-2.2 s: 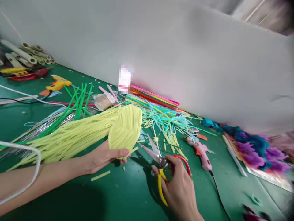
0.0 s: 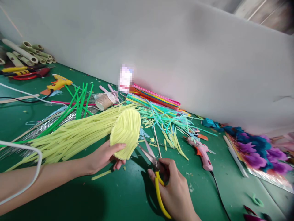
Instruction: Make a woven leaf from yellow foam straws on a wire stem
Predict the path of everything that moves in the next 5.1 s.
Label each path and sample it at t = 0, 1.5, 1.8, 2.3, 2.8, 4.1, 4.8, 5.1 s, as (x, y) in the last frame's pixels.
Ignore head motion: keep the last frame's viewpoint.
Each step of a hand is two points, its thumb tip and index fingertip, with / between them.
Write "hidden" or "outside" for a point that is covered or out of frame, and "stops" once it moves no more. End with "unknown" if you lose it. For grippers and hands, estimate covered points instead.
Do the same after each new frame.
red and yellow handled scissors: (158, 168) (147, 182) (148, 181) (147, 181) (152, 177) (161, 190) stops
left hand: (127, 145)/(125, 157) (128, 145)/(126, 156) (128, 144)/(126, 156) (128, 144)/(127, 158) (127, 141)/(128, 156) (130, 150)/(129, 145) (129, 148)/(127, 150) (130, 149)/(130, 147)
right hand: (152, 171)/(159, 163) (144, 183)/(148, 177) (145, 181)/(149, 179) (139, 182)/(149, 183) (145, 180)/(153, 179) (136, 163)/(133, 162) (131, 153)/(132, 156) (132, 154)/(135, 159)

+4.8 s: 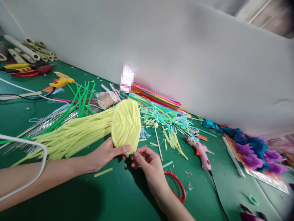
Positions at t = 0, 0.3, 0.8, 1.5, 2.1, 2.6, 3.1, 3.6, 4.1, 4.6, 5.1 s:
yellow woven leaf on wire stem: (126, 127) (126, 128) (127, 129) (123, 133) (124, 174) (122, 173) (119, 166) (108, 177) (106, 179) (103, 184) (106, 180)
red and yellow handled scissors: (166, 185) (166, 185) (166, 185) (166, 185) (166, 185) (166, 185) (166, 185) (166, 185) (166, 185) (153, 176) (164, 156)
left hand: (132, 147)/(130, 148) (133, 148)/(132, 145) (132, 147)/(133, 146) (125, 138)/(130, 136) (122, 171)/(130, 161) (123, 164)/(130, 158) unknown
right hand: (134, 151)/(135, 155) (135, 153)/(138, 157) (136, 154)/(137, 157) (133, 158)/(135, 162) (162, 140)/(155, 137) (152, 149)/(152, 153) (149, 144)/(149, 143) (141, 151)/(139, 145) (169, 188)/(157, 162) (165, 187)/(155, 168) (167, 163)/(168, 152)

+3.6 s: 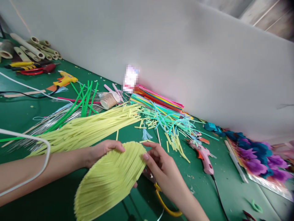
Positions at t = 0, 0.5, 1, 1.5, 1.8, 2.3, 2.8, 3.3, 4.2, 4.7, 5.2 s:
yellow woven leaf on wire stem: (112, 179) (109, 181) (106, 185) (109, 181) (109, 177) (109, 175) (111, 177) (106, 181) stops
red and yellow handled scissors: (157, 187) (157, 187) (159, 180) (169, 160) (170, 162) (160, 168) (160, 164) (157, 164) (155, 161) (155, 163) (155, 163)
left hand: (126, 150)/(141, 163) (129, 169)/(137, 156) (131, 185)/(137, 158) (133, 168)/(140, 146) (133, 155)/(137, 147) (133, 155)/(137, 143) (131, 159)/(138, 139) (136, 152)/(135, 152) (134, 150)/(132, 150) (133, 149)/(130, 150) (132, 147)/(129, 149)
right hand: (145, 153)/(143, 147) (171, 191)/(160, 165) (168, 191)/(157, 170) (170, 166)/(170, 155) (162, 171)/(169, 153) (164, 176)/(159, 159) (162, 172)/(160, 155) (161, 170)/(158, 154) (155, 164)/(162, 157) (159, 163)/(161, 161) (159, 164)/(161, 165)

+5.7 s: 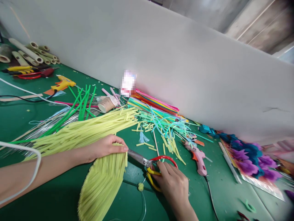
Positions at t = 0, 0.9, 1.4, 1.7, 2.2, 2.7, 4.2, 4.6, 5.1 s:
yellow woven leaf on wire stem: (103, 184) (104, 182) (106, 181) (105, 182) (103, 184) (102, 183) (110, 166) (111, 166) (103, 181)
red and yellow handled scissors: (150, 165) (152, 165) (153, 166) (157, 161) (152, 159) (158, 166) stops
left hand: (128, 149)/(126, 151) (127, 132)/(129, 152) (127, 132)/(129, 150) (130, 151)/(127, 154) (131, 153)/(126, 157) (130, 152)/(127, 154) (127, 147)/(124, 151) (128, 147)/(125, 152) (129, 156)/(123, 156)
right hand: (155, 167)/(158, 169) (157, 162)/(159, 168) (157, 164)/(159, 169) (155, 164)/(164, 165) (150, 162)/(151, 163) (133, 161)/(132, 164) (140, 162)/(141, 168) (140, 161)/(140, 163) (132, 158)/(134, 155)

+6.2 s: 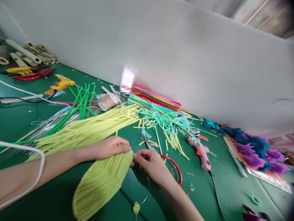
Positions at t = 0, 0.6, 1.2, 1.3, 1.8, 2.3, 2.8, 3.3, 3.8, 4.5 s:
yellow woven leaf on wire stem: (102, 182) (102, 182) (104, 182) (104, 181) (104, 182) (103, 183) (105, 182) (109, 174) (146, 132) (146, 138)
left hand: (133, 148)/(128, 158) (133, 147)/(125, 156) (133, 149)/(124, 156) (132, 151)/(125, 156) (132, 164)/(129, 155) (131, 162)/(130, 154) (133, 160)/(131, 154) (128, 129)/(132, 138) (127, 133)/(130, 138) (127, 139)/(126, 144)
right hand: (132, 154)/(130, 163) (131, 154)/(133, 163) (132, 154)/(134, 160) (133, 154)/(132, 160) (135, 158)/(134, 161) (135, 160)/(134, 162) (133, 157)/(135, 160) (131, 151)/(132, 155) (166, 134)/(165, 134) (160, 135)/(156, 135)

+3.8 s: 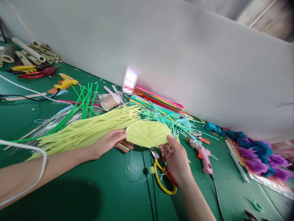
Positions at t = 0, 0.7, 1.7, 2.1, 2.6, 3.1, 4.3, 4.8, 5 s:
yellow woven leaf on wire stem: (148, 134) (148, 140) (137, 146) (137, 150) (134, 150) (139, 140) (139, 146) (138, 151) (138, 151)
left hand: (130, 134)/(132, 139) (130, 140)/(128, 145) (127, 139)/(134, 136) (130, 144)/(133, 139) (129, 142)/(136, 140) (127, 135)/(134, 133) (123, 124)/(131, 133) (121, 133)/(125, 129) (121, 131)/(121, 130)
right hand: (169, 136)/(167, 136) (163, 137)/(158, 137) (155, 141)/(146, 140) (152, 144)/(146, 142) (150, 144)/(143, 141) (156, 140)/(147, 136) (153, 146)/(146, 141) (152, 150)/(147, 144) (152, 150)/(146, 144)

